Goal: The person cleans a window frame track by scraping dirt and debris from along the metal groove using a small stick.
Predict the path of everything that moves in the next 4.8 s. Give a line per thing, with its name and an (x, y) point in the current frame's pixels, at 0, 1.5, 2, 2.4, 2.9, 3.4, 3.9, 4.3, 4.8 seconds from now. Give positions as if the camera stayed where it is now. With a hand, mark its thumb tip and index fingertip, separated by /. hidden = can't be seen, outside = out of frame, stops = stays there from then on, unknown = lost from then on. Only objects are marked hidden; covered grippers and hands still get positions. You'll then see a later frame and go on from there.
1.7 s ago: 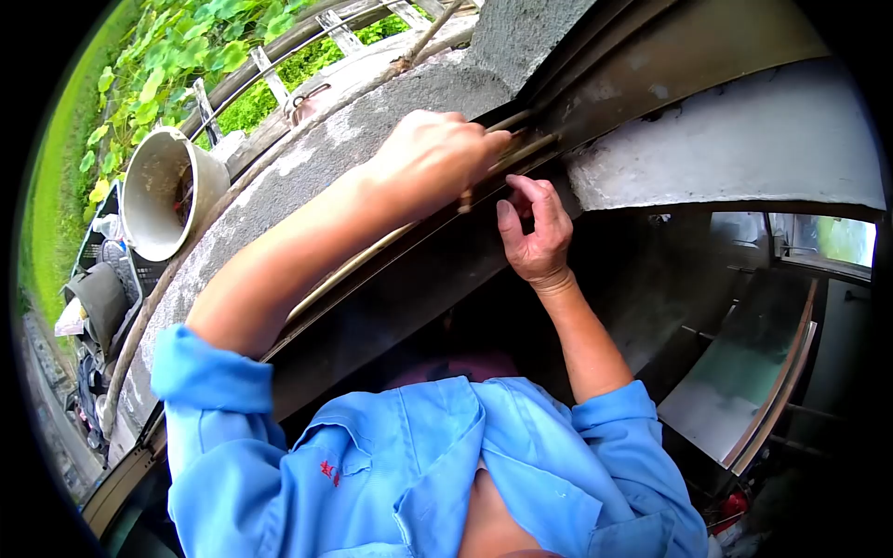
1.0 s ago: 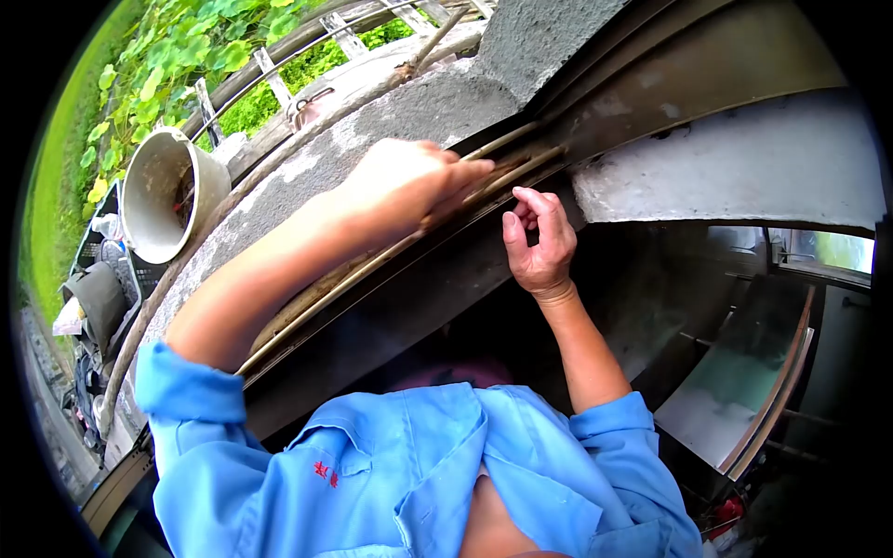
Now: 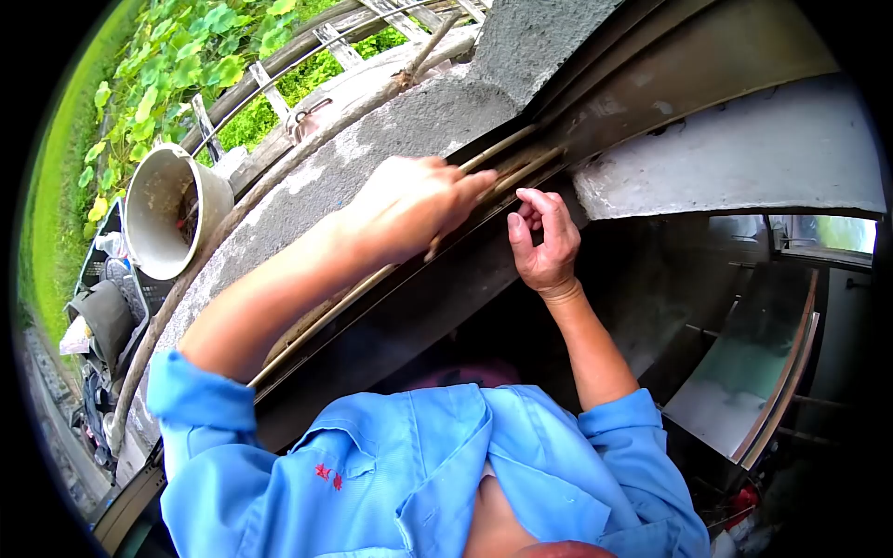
small brown wooden stick: (438, 239) (487, 179) (480, 152) (537, 122) (542, 113) (567, 103) (542, 104) (520, 62) (507, 147)
left hand: (453, 210)/(482, 178) (506, 181)/(510, 162) (479, 161)/(483, 150) (525, 142)/(505, 144) (535, 140)/(501, 143) (543, 128)/(510, 129) (548, 144)/(535, 138) (539, 105)/(526, 101) (516, 162)/(507, 152)

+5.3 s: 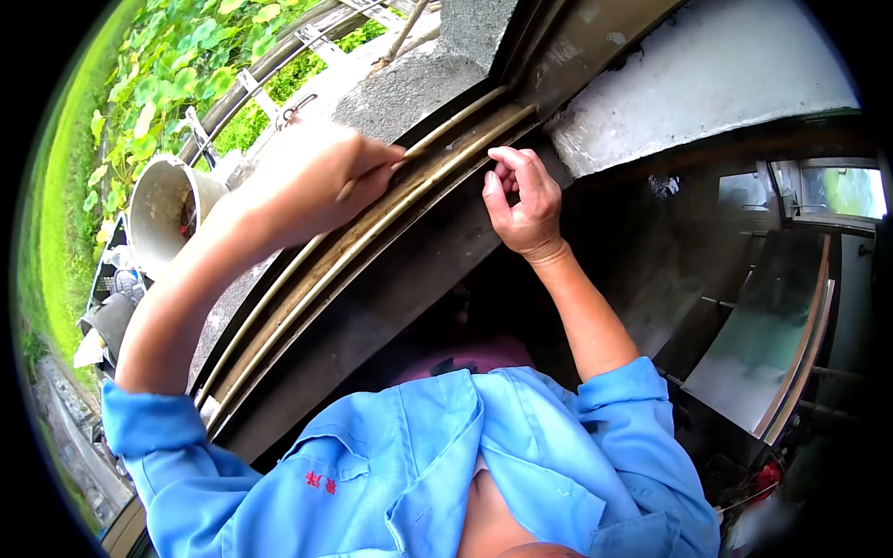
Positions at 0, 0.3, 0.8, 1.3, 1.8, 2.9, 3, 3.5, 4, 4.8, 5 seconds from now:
small brown wooden stick: (366, 174) (462, 133) (453, 201) (339, 292) (275, 313) (274, 287) (302, 285) (349, 269) (234, 407) (183, 430) (210, 409)
left hand: (395, 166)/(404, 150) (453, 140)/(457, 122) (432, 155)/(448, 130) (326, 279)/(345, 231) (279, 306)/(297, 280) (291, 282)/(302, 253) (321, 261)/(337, 230) (348, 256)/(361, 219) (238, 396)/(232, 373) (194, 426)/(200, 415) (217, 408)/(222, 390)
right hand: (493, 172)/(494, 151) (491, 172)/(494, 152) (491, 171)/(494, 150) (490, 170)/(492, 151) (490, 171)/(495, 151) (492, 178)/(492, 150) (492, 177)/(492, 149) (491, 176)/(491, 149) (464, 182)/(458, 157) (351, 240)/(327, 217) (350, 239)/(329, 209)

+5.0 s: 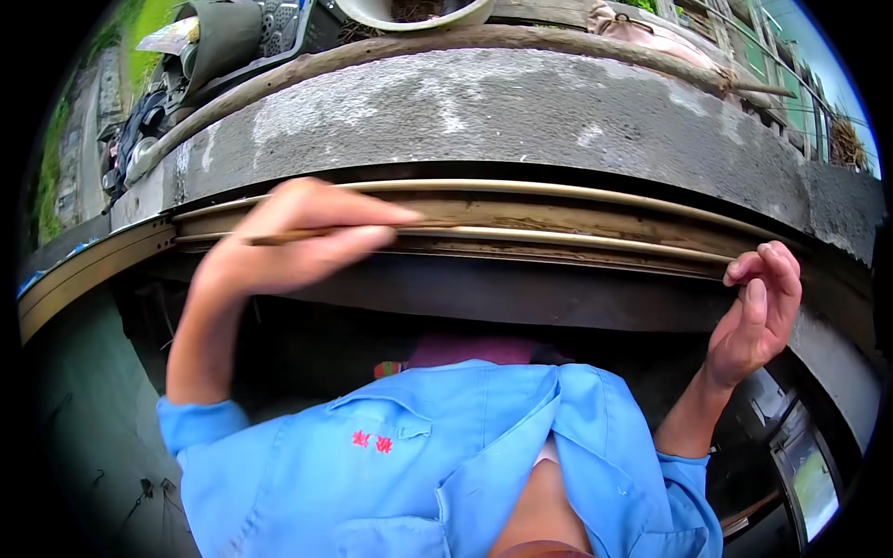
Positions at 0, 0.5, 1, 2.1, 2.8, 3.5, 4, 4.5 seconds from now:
small brown wooden stick: (349, 229) (250, 204) (248, 232) (335, 227) (285, 240) (356, 232) (590, 189) (528, 207)
left hand: (369, 238)/(396, 218) (267, 218)/(281, 207) (251, 240)/(270, 229) (356, 233)/(378, 209) (292, 246)/(308, 221) (378, 239)/(399, 215) (605, 210)/(620, 192) (564, 218)/(582, 199)
right hand: (753, 281)/(766, 247) (740, 275)/(748, 230) (759, 274)/(763, 238) (734, 303)/(736, 275) (748, 316)/(751, 295) (763, 332)/(769, 321) (772, 336)/(777, 329) (767, 312)/(773, 305)

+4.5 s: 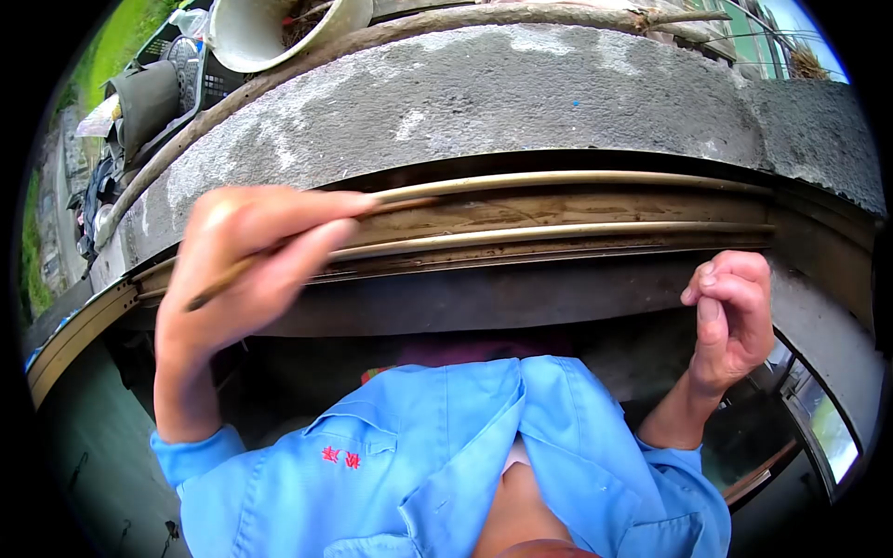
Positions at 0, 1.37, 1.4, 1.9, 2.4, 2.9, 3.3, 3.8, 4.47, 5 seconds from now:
small brown wooden stick: (300, 239) (316, 274) (319, 272) (314, 257) (301, 262) (251, 315) (197, 327) (181, 315) (236, 309) (241, 310)
left hand: (347, 236)/(370, 208) (329, 280)/(347, 252) (342, 275)/(361, 245) (354, 254)/(368, 222) (342, 256)/(358, 227) (257, 322)/(262, 294) (206, 325)/(212, 306) (191, 319)/(198, 302) (247, 312)/(255, 290) (268, 305)/(277, 282)
right hand: (701, 287)/(706, 279) (721, 262)/(727, 253) (722, 261)/(728, 253) (726, 270)/(732, 262) (710, 267)/(718, 260) (715, 274)/(718, 265) (703, 279)/(702, 271) (691, 287)/(688, 281) (675, 295)/(673, 287) (671, 299)/(671, 292)

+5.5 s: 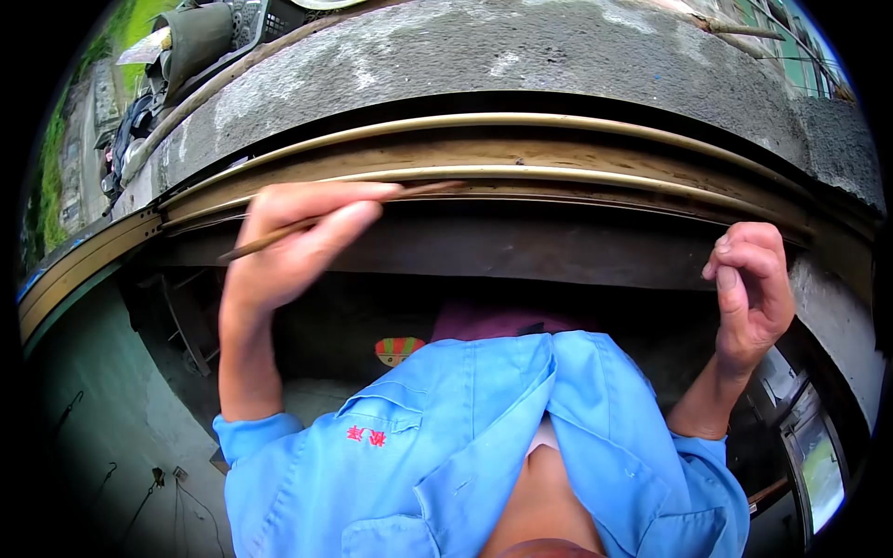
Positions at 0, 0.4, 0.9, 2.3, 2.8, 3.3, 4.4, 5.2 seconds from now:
small brown wooden stick: (338, 213) (397, 211) (296, 225) (523, 189) (495, 207) (525, 211) (370, 205) (770, 252)
left hand: (360, 216)/(376, 193) (397, 214)/(411, 193) (320, 227)/(333, 203) (557, 204)/(574, 181) (529, 207)/(549, 183) (542, 218)/(565, 191) (403, 188)/(422, 165) (783, 251)/(784, 235)
right hand: (717, 265)/(719, 255) (717, 271)/(722, 262) (712, 260)/(716, 247) (746, 309)/(754, 303) (744, 279)/(753, 271) (745, 277)/(754, 267) (773, 390)/(781, 391) (750, 427)/(757, 428)

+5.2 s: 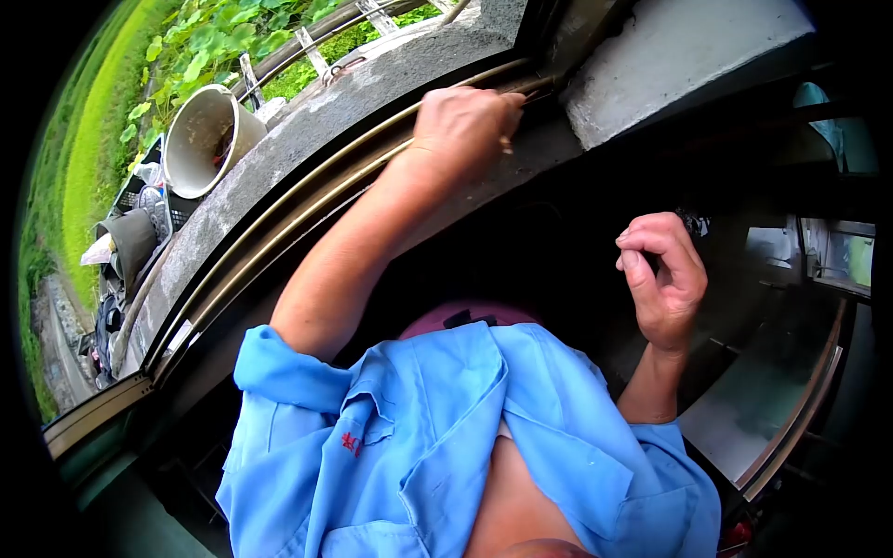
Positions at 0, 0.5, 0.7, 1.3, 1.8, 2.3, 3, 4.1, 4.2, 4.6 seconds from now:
small brown wooden stick: (508, 128) (225, 326) (235, 314) (516, 136) (316, 200) (354, 177) (386, 138) (365, 146) (350, 166) (324, 182)
left hand: (511, 116)/(510, 106) (229, 318)/(228, 298) (247, 300)/(245, 280) (513, 126)/(505, 124) (342, 208)/(330, 192) (183, 341)/(174, 332) (173, 333)/(168, 324) stops
right hand: (626, 251)/(625, 242) (584, 229)/(581, 223) (546, 214)/(538, 205) (569, 230)/(564, 216) (289, 243)/(288, 192) (353, 170)/(353, 168) (380, 138)/(388, 143) (362, 152)/(363, 152) (349, 168)/(351, 167) (323, 178)/(328, 177)

